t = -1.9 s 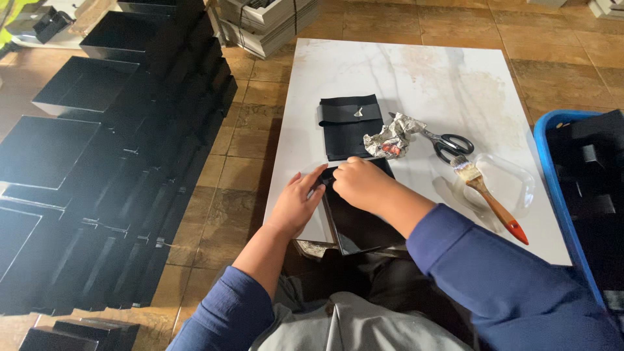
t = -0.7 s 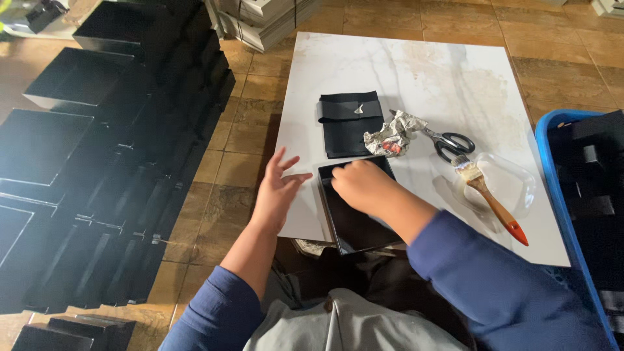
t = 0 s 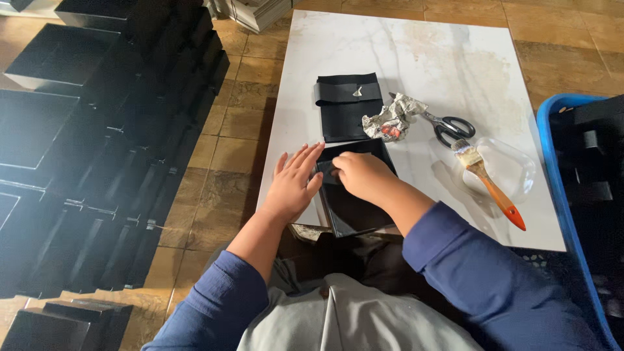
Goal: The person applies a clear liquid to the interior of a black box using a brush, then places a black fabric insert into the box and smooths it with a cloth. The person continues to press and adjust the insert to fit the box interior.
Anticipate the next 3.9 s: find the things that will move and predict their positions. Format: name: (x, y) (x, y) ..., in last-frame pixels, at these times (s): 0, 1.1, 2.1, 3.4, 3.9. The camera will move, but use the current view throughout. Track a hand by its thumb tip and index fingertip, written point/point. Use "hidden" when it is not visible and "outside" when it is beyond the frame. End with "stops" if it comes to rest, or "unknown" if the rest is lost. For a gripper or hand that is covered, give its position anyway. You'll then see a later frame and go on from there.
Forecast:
small black smoothing scraper: (334, 175) hidden (345, 223) hidden hidden
right hand: (343, 173)/(339, 175) (342, 181)/(353, 192) (356, 222)/(354, 225) (351, 185)/(361, 192) (369, 159)/(374, 167)

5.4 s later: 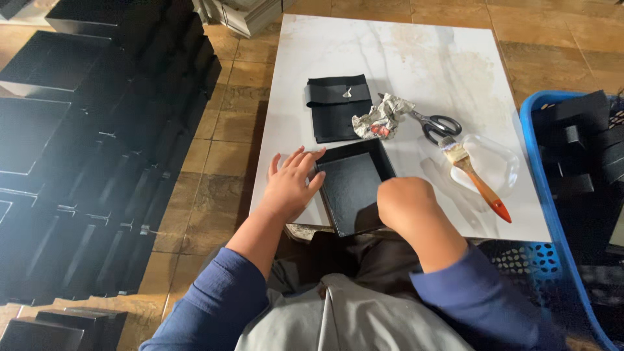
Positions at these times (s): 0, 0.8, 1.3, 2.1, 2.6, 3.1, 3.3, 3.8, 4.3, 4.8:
shallow black box: (357, 187) (374, 207) (376, 198) (376, 191) (382, 187) (381, 186) (381, 184) (379, 187) (371, 180) (373, 180)
small black smoothing scraper: hidden hidden hidden (364, 159) (371, 180) (378, 202) (400, 166) (398, 168) hidden hidden
left hand: (325, 175)/(323, 151) (327, 194)/(328, 174) (329, 196)/(333, 186) (336, 200)/(339, 180) (342, 205)/(345, 196) (344, 213)/(341, 207) (342, 213)/(340, 206) (342, 214)/(336, 209) (340, 212)/(331, 209) (340, 209)/(335, 203)
right hand: (394, 199)/(395, 212) (394, 187)/(388, 174) (370, 172)/(376, 181) (370, 167)/(378, 171) (369, 184)/(378, 191) (378, 210)/(388, 215) (407, 172)/(410, 172) (404, 175)/(411, 181) (352, 153)/(355, 160) (388, 164)/(394, 172)

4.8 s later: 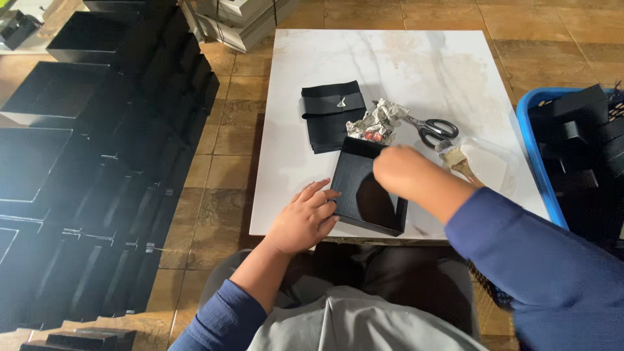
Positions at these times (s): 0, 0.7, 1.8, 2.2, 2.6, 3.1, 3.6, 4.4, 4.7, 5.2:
shallow black box: (370, 186) (372, 191) (362, 202) stops
small black smoothing scraper: hidden hidden (369, 209) (364, 195) (371, 209) (357, 209) (368, 206) (377, 193) (377, 178) (377, 175)
left hand: (337, 218)/(332, 212) (335, 217)/(336, 184) (326, 205)/(332, 177) (320, 208)/(333, 189) (330, 217)/(338, 211) (335, 217)/(336, 210) (364, 261)/(364, 224) (359, 256)/(364, 225) (361, 254)/(364, 225) (358, 256)/(358, 232)
right hand: (385, 169)/(391, 177) (352, 197)/(351, 200) (369, 214)/(376, 209) (374, 200)/(371, 194) (370, 207)/(363, 199) (368, 215)/(351, 202) (382, 206)/(376, 202) (391, 203)/(382, 199) (380, 181)/(381, 194) (382, 182)/(377, 187)

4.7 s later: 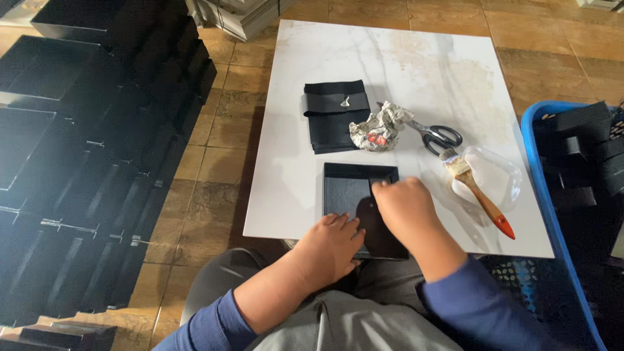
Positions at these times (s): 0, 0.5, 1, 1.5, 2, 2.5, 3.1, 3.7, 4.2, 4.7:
small black smoothing scraper: (379, 184) (379, 180) (380, 183) (381, 180) (376, 198) (365, 204) (351, 210) (387, 222) (367, 218) (348, 213)
left hand: (358, 262)/(363, 232) (355, 264)/(356, 239) (355, 264)/(356, 239) (355, 263)/(358, 236) (365, 264)/(364, 230) (330, 208)/(324, 178) (328, 209)/(326, 175) (331, 210)/(329, 178) stops
right hand: (383, 187)/(383, 200) (384, 188)/(378, 192) (384, 209)/(380, 190) (377, 205)/(378, 188) (380, 214)/(380, 221) (343, 202)/(349, 204) (364, 210)/(356, 208) (394, 223)/(395, 223) (365, 187)/(363, 190) (356, 214)/(350, 216)

